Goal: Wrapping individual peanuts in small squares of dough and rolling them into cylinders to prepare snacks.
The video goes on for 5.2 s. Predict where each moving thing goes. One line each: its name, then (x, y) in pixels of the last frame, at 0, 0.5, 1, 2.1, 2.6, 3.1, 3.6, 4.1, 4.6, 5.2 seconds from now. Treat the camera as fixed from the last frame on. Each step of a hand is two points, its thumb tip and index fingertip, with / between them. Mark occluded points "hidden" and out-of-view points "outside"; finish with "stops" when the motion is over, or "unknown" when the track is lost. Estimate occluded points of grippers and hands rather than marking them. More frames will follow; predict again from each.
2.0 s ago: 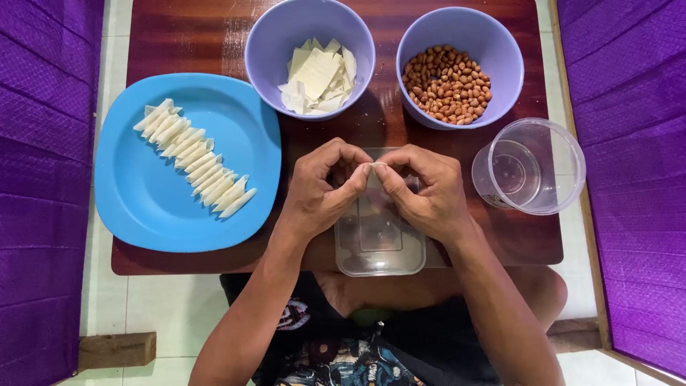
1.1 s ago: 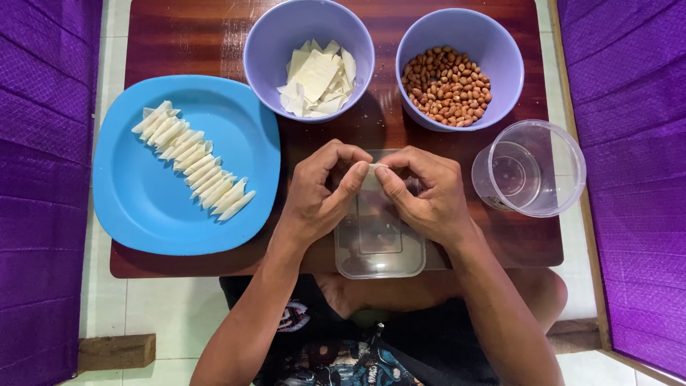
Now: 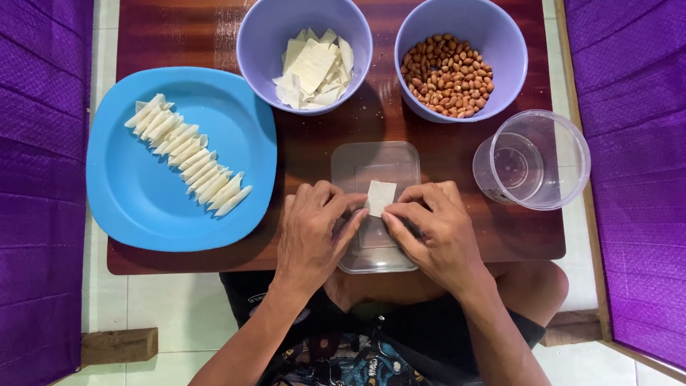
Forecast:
small white dough square: (381, 197) (379, 199) (377, 200) (383, 214) stops
left hand: (365, 212)/(364, 203) (363, 210)/(363, 205) (366, 215)/(360, 213) (389, 93)/(406, 86) (381, 96)/(408, 94) stops
right hand: (386, 215)/(385, 211) (386, 214)/(386, 209) (388, 209)/(387, 200) (443, 88)/(437, 69) (468, 98)/(457, 95) (457, 83)/(452, 86) (431, 100)/(429, 86) (448, 87)/(444, 79) (432, 82)/(432, 76) (449, 84)/(448, 82)

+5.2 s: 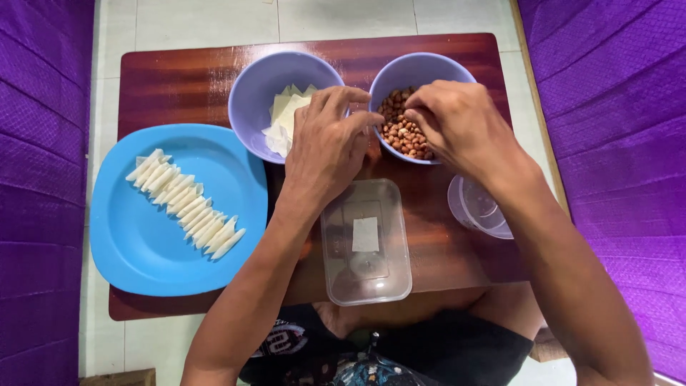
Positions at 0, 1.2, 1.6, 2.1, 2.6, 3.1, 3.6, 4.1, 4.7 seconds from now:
reddish-brown peanut: hidden hidden (379, 226) (382, 225) (379, 228) (366, 246) hidden hidden hidden
left hand: (360, 128)/(379, 125) (361, 241)/(359, 242) (369, 238)/(362, 228) (359, 243)/(360, 235) (361, 244)/(361, 238) (363, 250)/(359, 248) stops
right hand: (416, 115)/(414, 113) (370, 238)/(368, 234) (383, 227)/(380, 223) (384, 228)/(382, 222) (383, 228)/(380, 224) (371, 245)/(368, 240) (370, 250)/(367, 241) (372, 251)/(370, 241) (375, 254)/(370, 249)

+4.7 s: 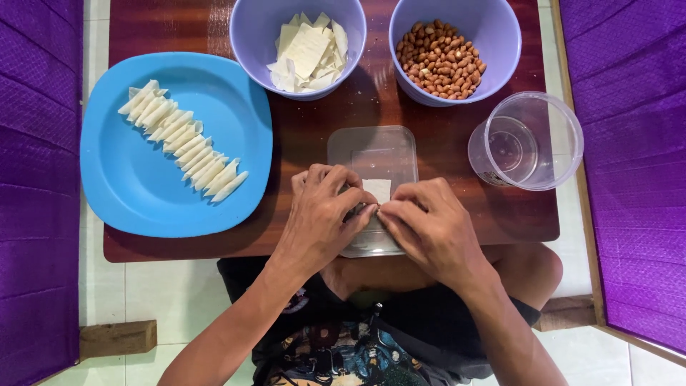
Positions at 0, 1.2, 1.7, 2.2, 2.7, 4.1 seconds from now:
left hand: (372, 206)/(369, 203) (370, 207)/(369, 202) (369, 209)/(372, 197) (369, 206)/(370, 197) (368, 204)/(369, 197) (372, 195)/(370, 189)
right hand: (386, 214)/(381, 209) (383, 213)/(380, 207) (381, 204)/(380, 199) (383, 194)/(384, 194) stops

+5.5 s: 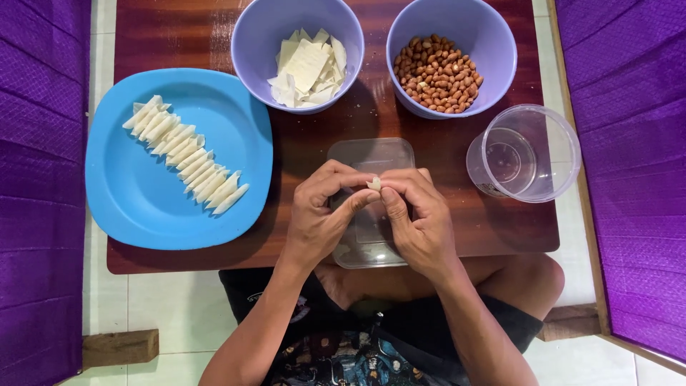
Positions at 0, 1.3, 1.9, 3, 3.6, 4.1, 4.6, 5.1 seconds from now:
small white dough square: (374, 184) (379, 205) hidden (383, 193) (386, 194) (389, 194) (386, 194) (381, 197)
left hand: (377, 194)/(377, 179) (390, 223)/(382, 194) (381, 203)/(381, 197) (380, 202)/(382, 185) (382, 202)/(386, 192) (382, 202)/(385, 191) (383, 201)/(386, 191) (386, 208)/(389, 190)
right hand: (381, 188)/(371, 190) (384, 213)/(373, 215) (374, 210)/(368, 202) (389, 196)/(384, 191) (386, 198)/(383, 192) (391, 196)/(390, 193) (388, 200)/(388, 187) (392, 198)/(397, 185)

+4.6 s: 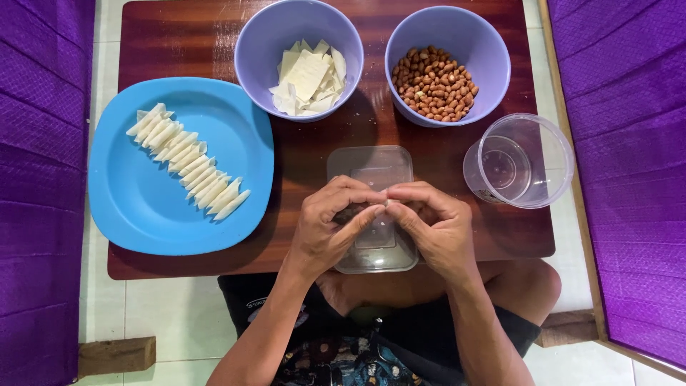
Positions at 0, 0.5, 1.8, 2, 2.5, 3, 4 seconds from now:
small white dough square: (385, 200) (379, 203) (386, 202) (379, 201) (360, 193) (220, 180) (135, 157)
left hand: (381, 208)/(384, 197) (384, 214)/(388, 196) (377, 211)/(381, 200) (381, 210)/(384, 195) (352, 208)/(356, 196) (213, 190)/(211, 180) (133, 163)/(132, 161)
right hand: (386, 206)/(387, 194) (391, 205)/(396, 192) (389, 200)/(391, 193) (390, 202)/(395, 191) (365, 200)/(367, 182) (227, 184)/(215, 169) (146, 147)/(129, 145)

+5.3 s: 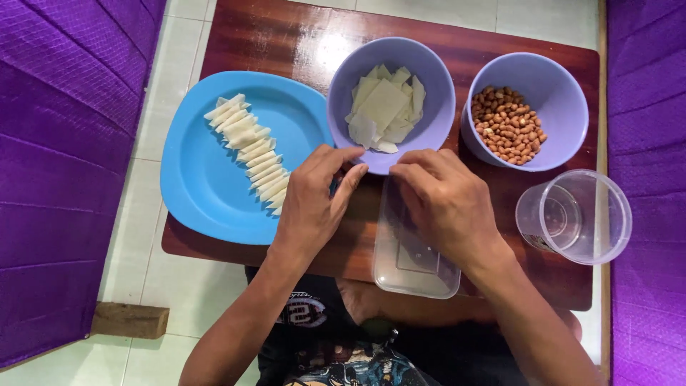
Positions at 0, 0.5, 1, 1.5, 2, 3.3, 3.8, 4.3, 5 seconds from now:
purple bowl of dough squares: (391, 105) (404, 124) (399, 113) (398, 108) (400, 111) (405, 106) stops
thin white dough square: hidden hidden hidden (426, 112) hidden (415, 108) (418, 114) (415, 120) (398, 134)
left hand: (368, 168)/(366, 153) (372, 178)/(374, 170) (374, 173)/(377, 164) (372, 164)/(376, 157) (376, 172)/(380, 163) (414, 117)/(421, 100) (411, 117)/(417, 115) (409, 117)/(413, 119) (383, 122)/(388, 110)
right hand: (403, 178)/(394, 173) (402, 120)/(416, 115) (402, 117)/(406, 114) (446, 105)/(431, 104) (382, 95)/(404, 89) (421, 116)/(422, 94) (420, 121)/(423, 98) (434, 116)/(424, 99) (454, 94)/(443, 77)

